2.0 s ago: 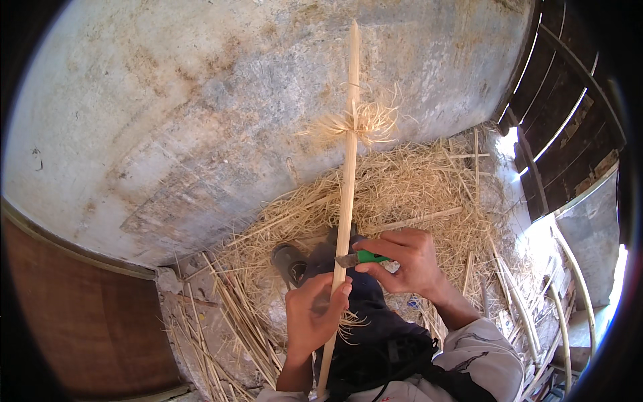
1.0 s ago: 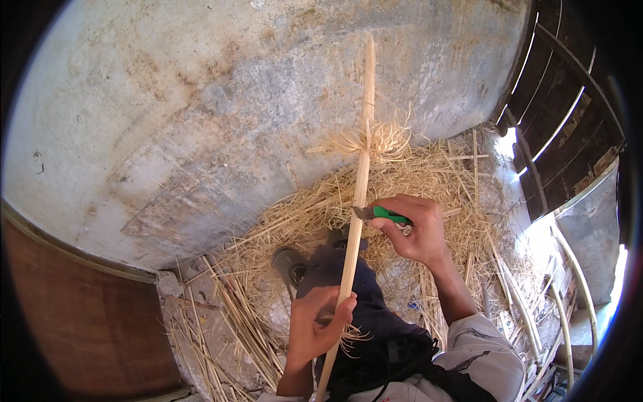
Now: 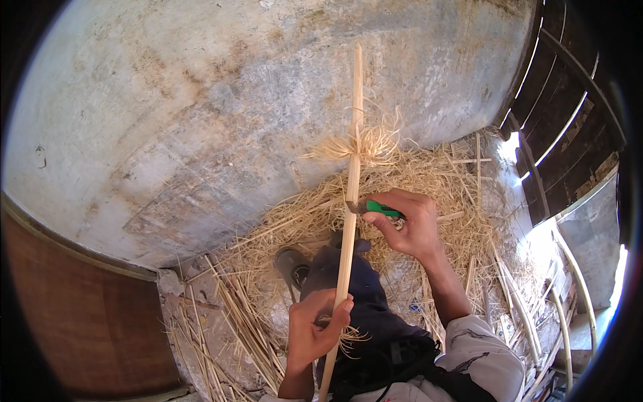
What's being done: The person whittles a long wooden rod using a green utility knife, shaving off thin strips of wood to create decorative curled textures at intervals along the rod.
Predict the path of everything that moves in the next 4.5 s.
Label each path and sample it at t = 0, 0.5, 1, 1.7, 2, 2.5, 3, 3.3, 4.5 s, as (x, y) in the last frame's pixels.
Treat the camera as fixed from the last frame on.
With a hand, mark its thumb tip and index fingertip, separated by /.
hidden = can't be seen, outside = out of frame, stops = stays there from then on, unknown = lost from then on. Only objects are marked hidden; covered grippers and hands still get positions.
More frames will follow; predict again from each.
long wooden rod with curled shavings: (350, 221) (361, 232) (355, 232) (353, 226) (356, 232) (350, 230) (353, 232) stops
green utility knife: (375, 207) (393, 183) (396, 196) (396, 214) (380, 222) (374, 245) (387, 212) (393, 205) (380, 238)
left hand: (350, 304)/(347, 296) (357, 314)/(353, 305) (354, 312)/(351, 307) (362, 263)/(369, 253) (363, 270)/(370, 263) stops
right hand: (365, 217)/(371, 202) (382, 185)/(387, 178) (374, 200)/(368, 199) (369, 222)/(372, 208) (369, 233)/(377, 215) (367, 256)/(371, 239) (372, 217)/(380, 209) (379, 210)/(386, 204) (370, 248)/(377, 233)

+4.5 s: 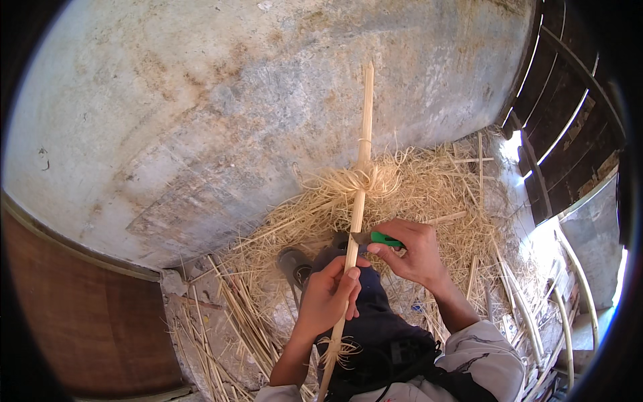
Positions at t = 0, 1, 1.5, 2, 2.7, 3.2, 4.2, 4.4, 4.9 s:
green utility knife: (379, 238) (385, 213) (391, 202) (385, 224) (371, 249) (368, 256) (366, 249) (366, 245) (369, 235)
right hand: (369, 248)/(377, 233) (375, 220)/(383, 208) (381, 205)/(387, 198) (375, 232)/(373, 224) (365, 262)/(365, 241) (362, 266)/(364, 245) (359, 259)/(362, 239) (360, 257)/(362, 237) (360, 245)/(365, 227)

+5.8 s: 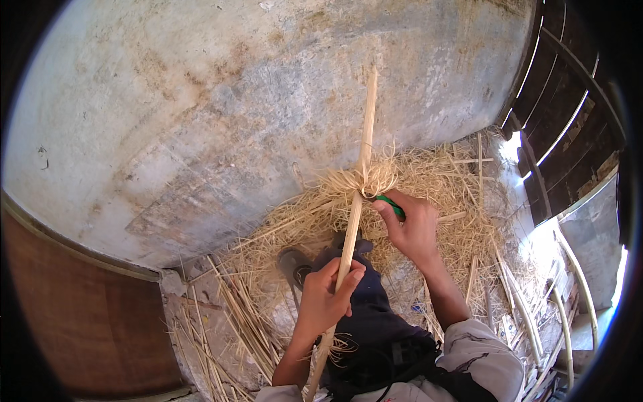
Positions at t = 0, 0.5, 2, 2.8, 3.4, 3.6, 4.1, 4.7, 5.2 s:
long wooden rod with curled shavings: (351, 235) (355, 232) (348, 232) (354, 237) (348, 235) (346, 231) (375, 223) (359, 220) (360, 222)
green utility knife: (387, 202) (386, 203) (371, 238) (389, 209) (384, 211) (376, 239) (403, 206) (373, 259) (380, 244)
left hand: (360, 272)/(361, 270) (359, 271)/(365, 269) (337, 262)/(353, 280) (346, 265)/(354, 288) (339, 261)/(353, 280) (338, 261)/(354, 278) (364, 291)/(372, 291) (359, 280)/(363, 290) (360, 281)/(366, 288)
right hand: (374, 204)/(381, 200) (389, 190)/(376, 216) (366, 248)/(372, 231) (378, 213)/(385, 203) (387, 205)/(369, 223) (366, 243)/(361, 239) (379, 212)/(369, 212) (368, 271)/(374, 254) (374, 254)/(380, 238)

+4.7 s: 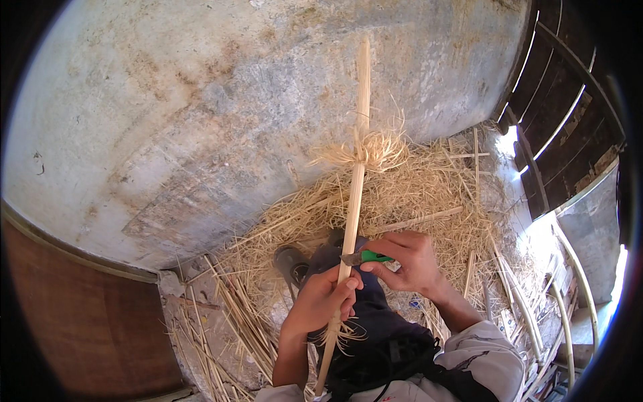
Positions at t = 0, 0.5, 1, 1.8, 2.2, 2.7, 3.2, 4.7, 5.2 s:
long wooden rod with curled shavings: (353, 217) (354, 219) (357, 220) (366, 224) (364, 221) (349, 217) (348, 217) (359, 221) (349, 218)
green utility knife: (368, 256) (375, 241) (382, 218) (407, 186) (396, 185) (368, 248) (369, 234) (394, 184) (371, 238)
left hand: (354, 278)/(359, 287) (355, 278)/(361, 286) (357, 282)/(363, 288) (360, 287)/(367, 291) (353, 278)/(364, 289) (335, 271)/(343, 290) (338, 271)/(343, 290) (344, 274)/(350, 290) (341, 270)/(348, 288)
right hand: (363, 269)/(369, 251) (369, 251)/(375, 235) (375, 226)/(381, 212) (394, 185)/(393, 188) (401, 185)/(385, 197) (360, 260)/(365, 244) (361, 244)/(367, 228) (397, 170)/(379, 195) (366, 248)/(369, 231)

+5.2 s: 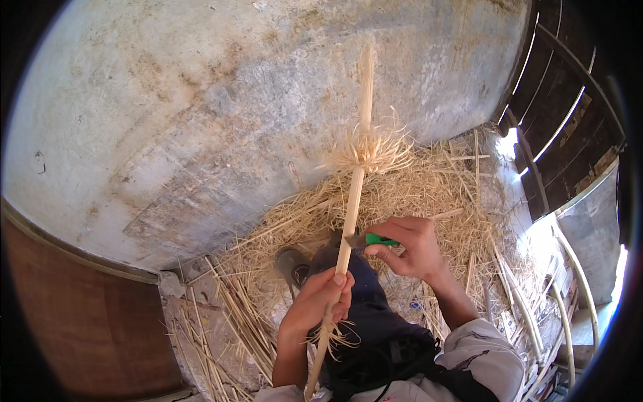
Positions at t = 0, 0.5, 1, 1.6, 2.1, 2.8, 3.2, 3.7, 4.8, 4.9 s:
long wooden rod with curled shavings: (351, 219) (354, 218) (357, 224) (360, 224) (355, 224) (368, 223) (370, 222) (377, 214) (350, 214) (355, 216)
green utility knife: (373, 239) (379, 226) (384, 201) (399, 184) (391, 199) (390, 203) (392, 204) (412, 204) (369, 248) (375, 240)
left hand: (343, 271)/(350, 289) (348, 277)/(353, 291) (354, 279)/(355, 291) (352, 280)/(354, 293) (347, 275)/(359, 286) (353, 285)/(372, 271) (359, 293)/(372, 272) (366, 320)/(369, 279) (352, 295)/(353, 284) (352, 298)/(354, 288)
right hand: (367, 248)/(371, 232) (370, 234)/(377, 221) (377, 210)/(384, 197) (385, 181)/(387, 186) (385, 202)/(382, 202) (374, 211)/(356, 209) (374, 213)/(354, 208) (377, 218)/(361, 205) (358, 258)/(364, 239) (362, 248)/(369, 230)

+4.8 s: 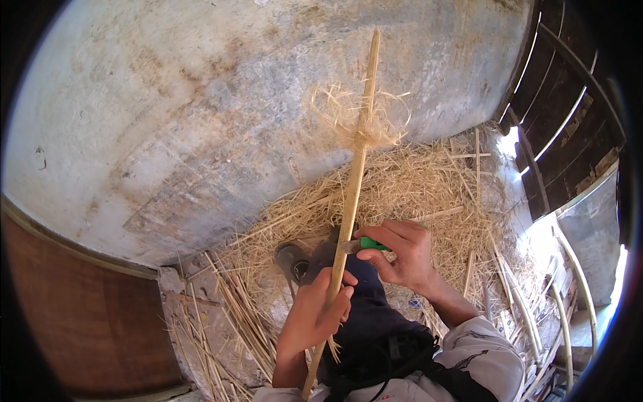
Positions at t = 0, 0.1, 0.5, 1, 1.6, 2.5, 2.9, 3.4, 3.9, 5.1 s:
long wooden rod with curled shavings: (350, 209) (355, 210) (363, 225) (348, 216) (357, 220) (346, 218) (355, 218) (356, 228) (343, 226) (342, 222)
green utility knife: (368, 243) (374, 235) (392, 192) (364, 243) (388, 179) (379, 210) (380, 216) (388, 193) (383, 207) (365, 217)
left hand: (350, 290)/(351, 279) (351, 292)/(353, 283) (356, 303)/(360, 290) (349, 298)/(345, 297) (354, 310)/(351, 302) (346, 265)/(349, 270) (351, 270)/(353, 279) (356, 282)/(352, 291) (329, 262)/(343, 283) (342, 274)/(347, 287)
right hand: (357, 253)/(364, 234) (362, 243)/(368, 225) (379, 200)/(384, 195) (355, 253)/(363, 234) (379, 185)/(382, 181) (365, 225)/(372, 207) (368, 228)/(374, 211) (376, 195)/(382, 189) (371, 214)/(380, 197) (355, 227)/(366, 214)

